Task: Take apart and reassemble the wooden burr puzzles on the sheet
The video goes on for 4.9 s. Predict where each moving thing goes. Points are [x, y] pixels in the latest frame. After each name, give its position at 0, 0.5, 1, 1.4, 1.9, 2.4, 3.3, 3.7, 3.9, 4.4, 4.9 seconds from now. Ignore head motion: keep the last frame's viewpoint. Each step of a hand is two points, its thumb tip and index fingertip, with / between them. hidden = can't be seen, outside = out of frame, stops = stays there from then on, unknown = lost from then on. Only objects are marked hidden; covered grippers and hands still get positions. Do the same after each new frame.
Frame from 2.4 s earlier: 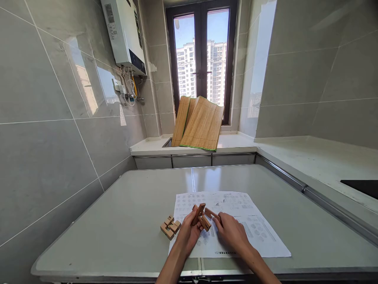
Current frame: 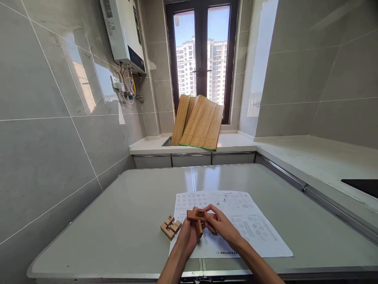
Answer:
dark wooden burr puzzle: [198, 221] [201, 222] [204, 228] [204, 229] [204, 227] [233, 202] [245, 200] stops
light wooden burr puzzle: [171, 227] [171, 227] [171, 227] [171, 227] [171, 227] [171, 227] [171, 227] [171, 227] [173, 226] [176, 226] [217, 234]
left hand: [197, 208]/[200, 212] [199, 211]/[202, 212] [202, 215]/[206, 218] [203, 217]/[206, 220] [203, 213]/[206, 218] [202, 212]/[207, 213] [206, 213]/[210, 216] [180, 225]/[171, 213] [181, 227]/[169, 213] [183, 228]/[174, 213] [223, 248]/[216, 218]
right hand: [204, 211]/[203, 215] [205, 215]/[207, 220] [209, 221]/[209, 225] [210, 224]/[211, 229] [211, 226]/[212, 231] [238, 200]/[241, 203] [244, 220]/[245, 217] [242, 227]/[241, 229] [242, 227]/[241, 229] [242, 226]/[240, 228] [240, 228]/[238, 231]

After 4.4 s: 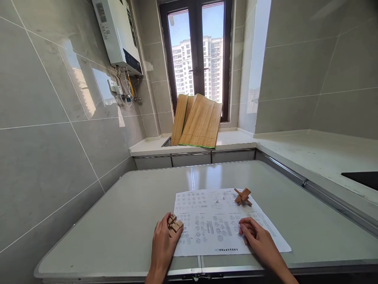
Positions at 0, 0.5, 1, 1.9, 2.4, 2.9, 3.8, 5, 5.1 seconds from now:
light wooden burr puzzle: [174, 225] [214, 232] [211, 233] [204, 234] [206, 235] [205, 232] [204, 232] [207, 240] [207, 240]
left hand: [181, 227]/[173, 213] [221, 245]/[214, 216] [211, 247]/[202, 219] [210, 251]/[204, 221] [215, 259]/[209, 225] [213, 252]/[205, 222] [209, 246]/[203, 220] [216, 260]/[211, 227] [216, 260]/[210, 227]
right hand: [239, 224]/[239, 226] [237, 226]/[236, 228] [222, 240]/[220, 230] [211, 233]/[208, 230] [214, 232]/[210, 230] [216, 230]/[214, 225] [215, 239]/[210, 232] [215, 234]/[211, 234] [214, 234]/[211, 235]

